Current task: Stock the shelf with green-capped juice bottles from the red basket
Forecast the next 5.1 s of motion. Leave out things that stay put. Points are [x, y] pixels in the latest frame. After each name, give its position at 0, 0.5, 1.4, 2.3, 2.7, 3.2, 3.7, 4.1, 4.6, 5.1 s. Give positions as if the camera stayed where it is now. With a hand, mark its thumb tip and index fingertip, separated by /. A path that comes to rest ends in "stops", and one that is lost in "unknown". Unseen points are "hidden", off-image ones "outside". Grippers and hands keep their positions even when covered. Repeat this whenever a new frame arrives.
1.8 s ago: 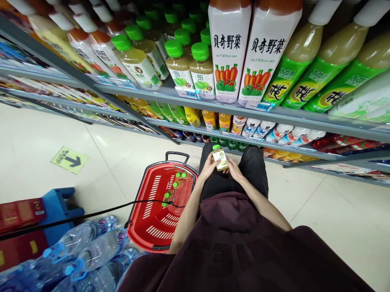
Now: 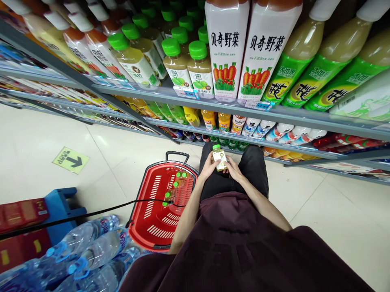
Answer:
green-capped juice bottle: [220, 158] [220, 159] [220, 159] [220, 159] [219, 159] [212, 160] [208, 161] [209, 161] [204, 163] [146, 110]
left hand: [221, 160]/[216, 151] [221, 161]/[217, 151] [221, 160]/[217, 150] [221, 160]/[217, 151] [221, 160]/[214, 151] [203, 153]/[211, 151] [191, 153]/[207, 150] [196, 152]/[207, 150] [205, 165]/[198, 153] [146, 101]/[107, 94]
right hand: [224, 162]/[222, 156] [221, 164]/[222, 156] [224, 161]/[222, 156] [219, 170]/[223, 155] [220, 172]/[222, 154] [220, 169]/[221, 162] [217, 170]/[219, 164] [216, 172]/[217, 162] [215, 170]/[213, 163] [216, 168]/[216, 164]

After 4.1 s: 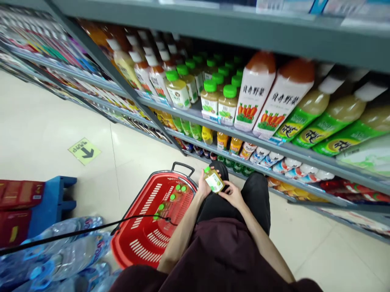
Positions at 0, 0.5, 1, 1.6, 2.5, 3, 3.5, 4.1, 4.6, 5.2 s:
green-capped juice bottle: [214, 179] [209, 181] [172, 125] [186, 94] [189, 94] [196, 87] [198, 80] [200, 80] stops
left hand: [205, 168]/[215, 168] [212, 182]/[208, 170] [185, 121]/[158, 112] [195, 94]/[176, 78] [185, 99]/[190, 78] [193, 86]/[199, 72] [200, 82]/[205, 70] [203, 76]/[208, 69] unknown

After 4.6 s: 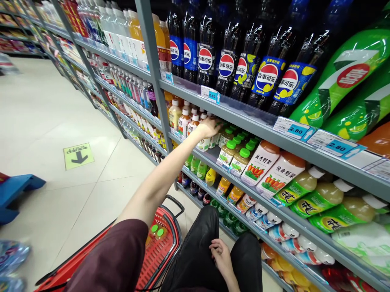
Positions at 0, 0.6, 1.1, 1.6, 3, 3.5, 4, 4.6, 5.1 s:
green-capped juice bottle: [160, 235] [160, 235] [160, 235] [160, 235] [160, 235] [163, 232] [165, 233] [166, 249] hidden

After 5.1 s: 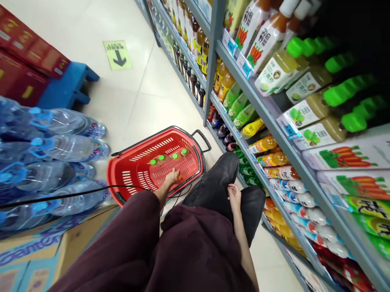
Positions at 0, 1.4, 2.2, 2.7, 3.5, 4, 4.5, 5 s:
green-capped juice bottle: hidden [235, 192] [242, 184] [239, 183] [241, 183] stops
right hand: [229, 188]/[228, 186] [231, 192]/[236, 181] [234, 185]/[236, 181] [241, 186]/[236, 182] [245, 187]/[237, 185] [245, 187]/[237, 186] [245, 186]/[243, 182] [239, 187]/[243, 182]

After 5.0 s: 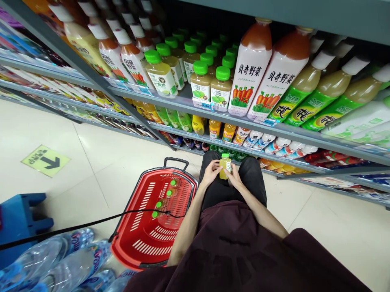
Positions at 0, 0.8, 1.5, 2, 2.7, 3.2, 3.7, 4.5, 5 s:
green-capped juice bottle: [225, 167] [229, 166] [229, 167] [228, 166] [226, 165] [221, 165] [216, 165] stops
left hand: [222, 167]/[220, 162] [224, 169]/[222, 160] [224, 170]/[222, 160] [224, 170]/[222, 160] [223, 169]/[220, 159] [218, 165]/[219, 158] [210, 161]/[213, 159] stops
right hand: [225, 170]/[227, 164] [234, 164]/[225, 164] [234, 164]/[224, 164] [234, 165]/[224, 164] [230, 165]/[226, 163] [227, 167]/[225, 161] stops

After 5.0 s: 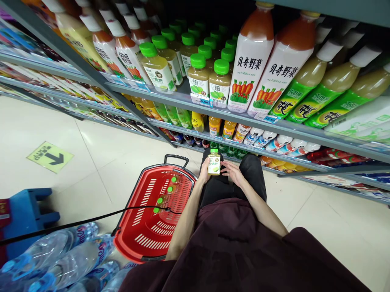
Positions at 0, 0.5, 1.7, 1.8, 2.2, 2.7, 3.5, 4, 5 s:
green-capped juice bottle: [214, 162] [210, 164] [208, 165] [210, 165] [218, 168] [219, 172] [172, 120] [163, 80] [179, 73]
right hand: [227, 165]/[223, 162] [223, 168]/[219, 165] [222, 170]/[218, 166] [221, 173]/[217, 166] [217, 180]/[216, 170] stops

